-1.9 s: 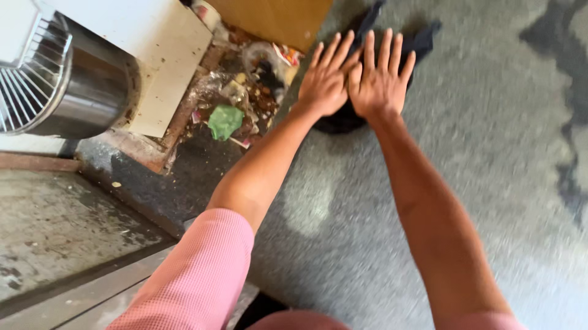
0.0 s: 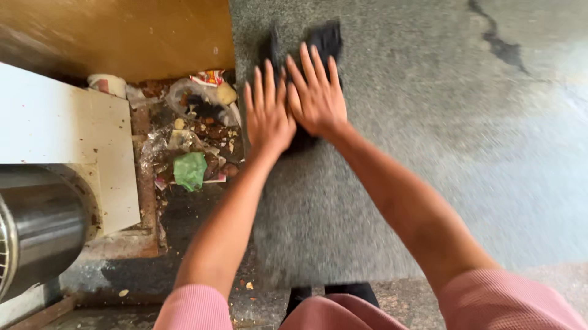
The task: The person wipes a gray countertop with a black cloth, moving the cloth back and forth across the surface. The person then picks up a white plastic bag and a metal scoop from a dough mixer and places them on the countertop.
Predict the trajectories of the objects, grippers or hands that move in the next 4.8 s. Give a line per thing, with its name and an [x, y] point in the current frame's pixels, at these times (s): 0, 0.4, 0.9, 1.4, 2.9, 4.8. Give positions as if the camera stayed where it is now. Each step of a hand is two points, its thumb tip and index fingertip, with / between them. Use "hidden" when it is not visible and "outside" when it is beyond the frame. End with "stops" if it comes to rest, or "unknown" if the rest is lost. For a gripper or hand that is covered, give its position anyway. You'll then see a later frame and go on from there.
black cloth: [300, 84] [351, 198] outside [385, 40] [421, 9] [422, 68]
left hand: [290, 98]/[279, 71] [343, 209]/[339, 179] outside [382, 38]/[375, 9] outside [428, 52]/[412, 39]
right hand: [294, 89]/[296, 59] [345, 200]/[349, 171] outside [384, 26]/outside unknown

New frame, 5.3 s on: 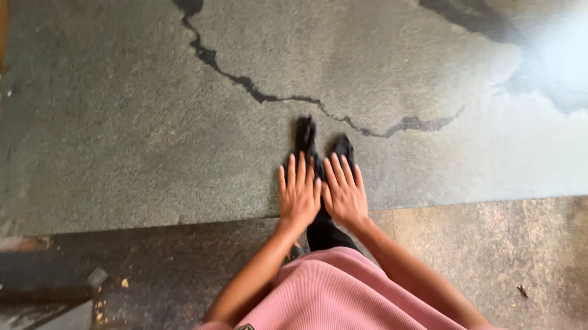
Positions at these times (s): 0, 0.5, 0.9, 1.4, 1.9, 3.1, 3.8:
black cloth: [321, 167] [346, 73] [339, 6] [348, 85] [352, 180] outside [447, 175]
left hand: [319, 179]/[309, 156] [344, 81]/[337, 62] [338, 2]/outside [344, 94]/[337, 76] [346, 192]/[341, 170] outside [442, 184]/[442, 161]
right hand: [322, 184]/[328, 159] [345, 79]/[349, 59] outside [348, 92]/[354, 74] [350, 197]/[360, 178] outside [447, 189]/[461, 172]

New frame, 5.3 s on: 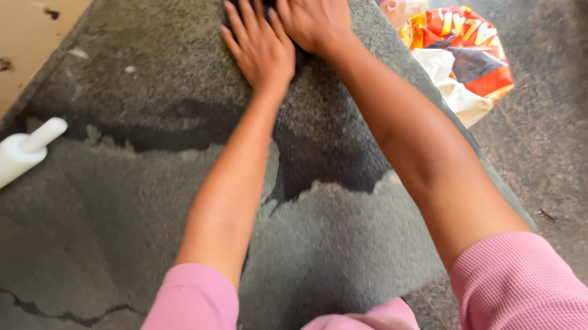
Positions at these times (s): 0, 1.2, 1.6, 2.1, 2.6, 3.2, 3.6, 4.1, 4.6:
black cloth: [283, 16] outside outside outside outside outside outside outside outside
left hand: [274, 19]/outside outside outside outside outside outside outside outside outside
right hand: [285, 25]/[295, 14] outside outside outside outside outside outside outside outside

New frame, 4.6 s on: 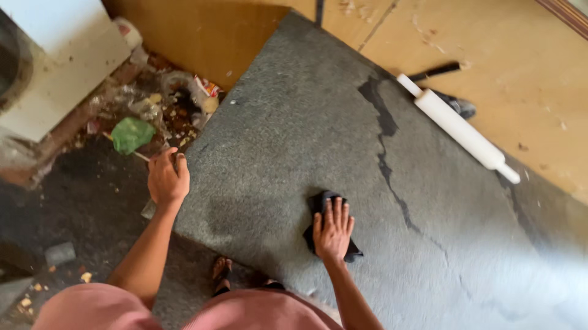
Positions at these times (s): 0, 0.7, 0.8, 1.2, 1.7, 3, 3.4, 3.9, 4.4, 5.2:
black cloth: [331, 225] [262, 146] [264, 163] [398, 72] [331, 21] [431, 110] [309, 102] [376, 251] outside outside
left hand: [182, 159]/[175, 153] [237, 181]/[210, 166] [242, 177]/[215, 158] [264, 140]/[245, 115] [270, 135]/[251, 112] [285, 152]/[262, 132] [285, 163]/[254, 140] [284, 158]/[259, 131] [380, 185]/[356, 160] [470, 206]/[449, 182]
right hand: [318, 215]/[330, 200] [249, 143]/[253, 121] [249, 157]/[249, 133] [385, 53]/[402, 48] [316, 11]/[329, 1] [425, 91]/[439, 91] [291, 95]/[302, 78] [359, 251]/[368, 232] outside outside

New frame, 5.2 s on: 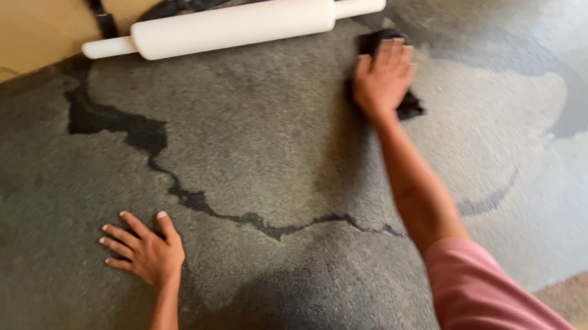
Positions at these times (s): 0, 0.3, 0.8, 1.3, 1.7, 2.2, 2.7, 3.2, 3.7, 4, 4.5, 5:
black cloth: [386, 75] [289, 58] [138, 126] [333, 47] [321, 161] [304, 310] outside [70, 254] outside outside outside outside
left hand: [161, 214]/[118, 214] [159, 212]/[117, 213] [165, 214]/[123, 217] [159, 221]/[116, 224] [140, 233]/[95, 234] outside/[112, 310] outside outside outside outside outside outside
right hand: [365, 57]/[390, 40] [256, 35]/[281, 17] [108, 145]/[111, 105] [307, 52]/[319, 23] unknown

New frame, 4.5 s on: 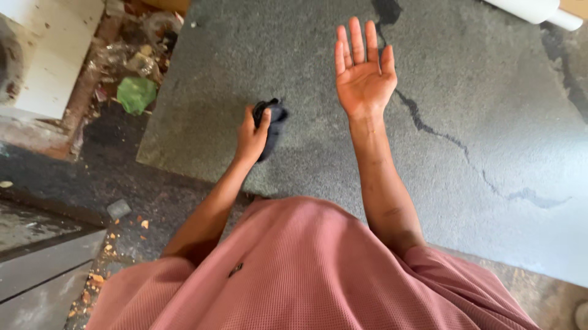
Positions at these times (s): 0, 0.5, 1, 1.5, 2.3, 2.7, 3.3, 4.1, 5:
black cloth: [268, 126] [322, 85] [282, 71] [226, 118] [245, 146] [301, 177] [229, 89] outside [382, 156]
left hand: [273, 110]/[267, 103] [258, 53]/[289, 44] [314, 74]/[294, 46] [233, 88]/[247, 74] [204, 128]/[243, 122] [122, 147]/[117, 147] [55, 183]/[59, 179] [53, 182]/[58, 183] unknown
right hand: [391, 46]/[372, 22] outside [272, 71]/[275, 63] [228, 94]/[228, 75] [253, 138]/[253, 126] [297, 167]/[309, 148] [219, 97]/[222, 76] [211, 6]/outside [366, 165]/[380, 148]

